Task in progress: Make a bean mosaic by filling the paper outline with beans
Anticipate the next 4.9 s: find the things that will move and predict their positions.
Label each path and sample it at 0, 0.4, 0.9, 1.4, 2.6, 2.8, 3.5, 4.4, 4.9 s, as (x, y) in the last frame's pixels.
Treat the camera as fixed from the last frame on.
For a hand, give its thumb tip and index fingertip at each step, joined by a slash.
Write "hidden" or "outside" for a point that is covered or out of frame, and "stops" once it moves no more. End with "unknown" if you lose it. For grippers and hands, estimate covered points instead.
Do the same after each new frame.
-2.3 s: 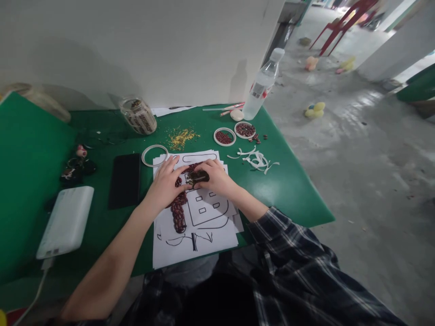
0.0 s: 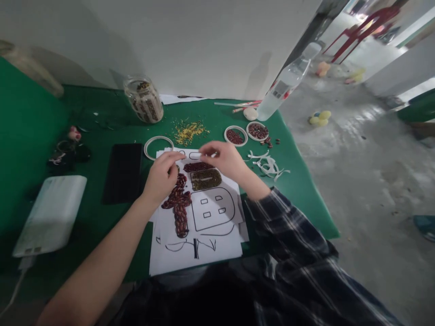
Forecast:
pinch of green mung beans: (200, 152) (204, 184) (202, 187) hidden hidden hidden hidden hidden hidden
left hand: (174, 164)/(188, 157) (177, 161)/(187, 154) (179, 161)/(188, 155) (194, 177)/(200, 167) (217, 209)/(209, 187) (214, 207)/(209, 186) (221, 202)/(213, 175) (219, 200)/(212, 175) (208, 188)/(206, 163)
right hand: (203, 157)/(199, 153) (205, 186)/(202, 187) (202, 188)/(202, 187) (219, 168)/(219, 168) (216, 177)/(218, 174) (215, 177)/(218, 174) (214, 171)/(220, 172) (212, 168)/(219, 172) (207, 154)/(209, 157)

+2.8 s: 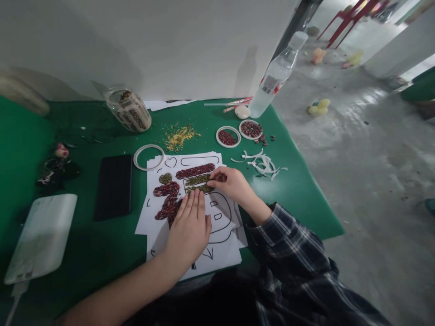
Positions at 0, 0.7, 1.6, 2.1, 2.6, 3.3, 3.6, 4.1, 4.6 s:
pinch of green mung beans: hidden hidden hidden hidden (174, 148) (195, 154) (207, 166) (207, 168) (203, 174)
left hand: (209, 215)/(203, 193) (216, 209)/(205, 181) (214, 207)/(205, 181) (199, 198)/(195, 172) (175, 180)/(169, 157) (183, 186)/(188, 172) (203, 203)/(208, 186) stops
right hand: (209, 183)/(211, 180) (207, 177)/(214, 177) (205, 174)/(213, 177) (195, 161)/(199, 164) (175, 151)/(174, 151) (198, 155)/(195, 153) (210, 168)/(206, 167) (210, 168)/(207, 168) (204, 173)/(202, 175)

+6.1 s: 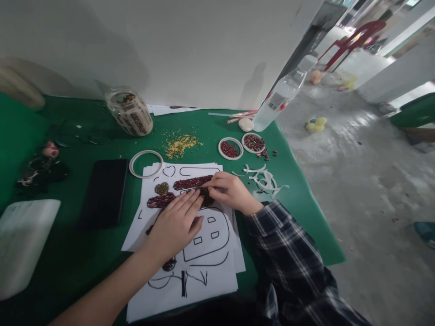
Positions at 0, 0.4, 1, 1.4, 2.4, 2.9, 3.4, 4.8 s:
pinch of green mung beans: hidden hidden hidden hidden (180, 148) (191, 143) (181, 197) hidden
left hand: (202, 216)/(204, 197) (200, 215)/(202, 193) (201, 219)/(207, 197) (199, 229)/(213, 211) (202, 234)/(215, 214) (208, 237)/(219, 219) (210, 239)/(219, 227) (203, 228)/(194, 213)
right hand: (211, 187)/(203, 186) (219, 180)/(211, 181) (217, 179)/(210, 178) (198, 167)/(193, 163) (181, 150)/(181, 150) (198, 145)/(192, 144) (184, 196)/(182, 196) (194, 174)/(191, 173)

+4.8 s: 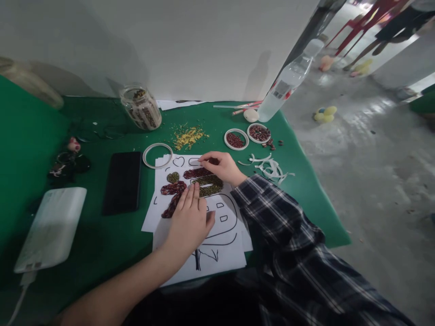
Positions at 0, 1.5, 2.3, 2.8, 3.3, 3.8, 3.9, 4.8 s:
left hand: (213, 211)/(204, 199) (212, 208)/(210, 208) (208, 206)/(209, 204) (208, 205)/(206, 203) (209, 210)/(206, 204) (209, 212)/(207, 205) (208, 212)/(206, 205) (221, 219)/(217, 194)

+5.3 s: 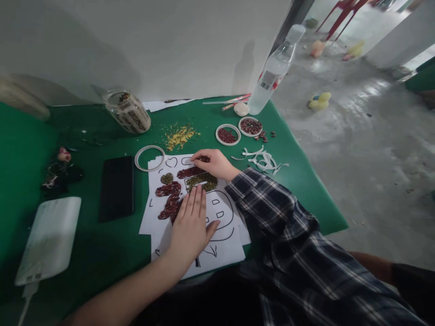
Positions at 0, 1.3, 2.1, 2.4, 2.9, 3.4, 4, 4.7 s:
pinch of green mung beans: hidden hidden hidden hidden hidden (168, 145) (174, 140) (184, 189)
left hand: (218, 219)/(205, 191) (216, 222)/(212, 195) (217, 225)/(216, 199) (218, 225)/(219, 200) (217, 227)/(219, 202) (219, 226)/(219, 202) (218, 227)/(220, 206) (213, 219)/(210, 198)
right hand: (195, 162)/(192, 162) (198, 138)/(197, 128) (166, 142)/(161, 142) (165, 158)/(158, 148) (166, 145)/(164, 145) (172, 149)/(171, 147) (177, 144)/(176, 145) (189, 186)/(182, 187)

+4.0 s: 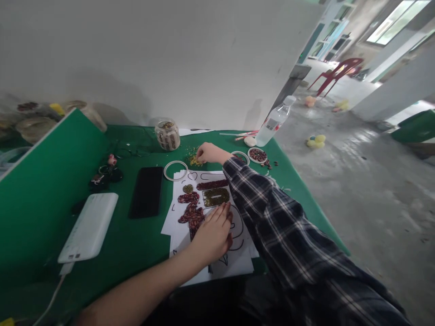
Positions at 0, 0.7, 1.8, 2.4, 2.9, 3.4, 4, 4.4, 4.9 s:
pinch of green mung beans: (198, 158) (204, 197) hidden hidden hidden hidden hidden hidden hidden
left hand: (231, 234)/(233, 216) (228, 226)/(225, 208) (224, 220)/(213, 199) (224, 220)/(214, 198) (225, 221)/(216, 200) (227, 223)/(222, 200) (228, 227)/(224, 206) (227, 227)/(224, 208) (229, 228)/(229, 209)
right hand: (201, 161)/(199, 162) (209, 195)/(203, 195) (211, 187)/(209, 189) (211, 188)/(210, 190) (213, 186)/(211, 188) (218, 169)/(216, 166) (201, 165)/(202, 159) (199, 162)/(199, 161) (208, 156)/(204, 154)

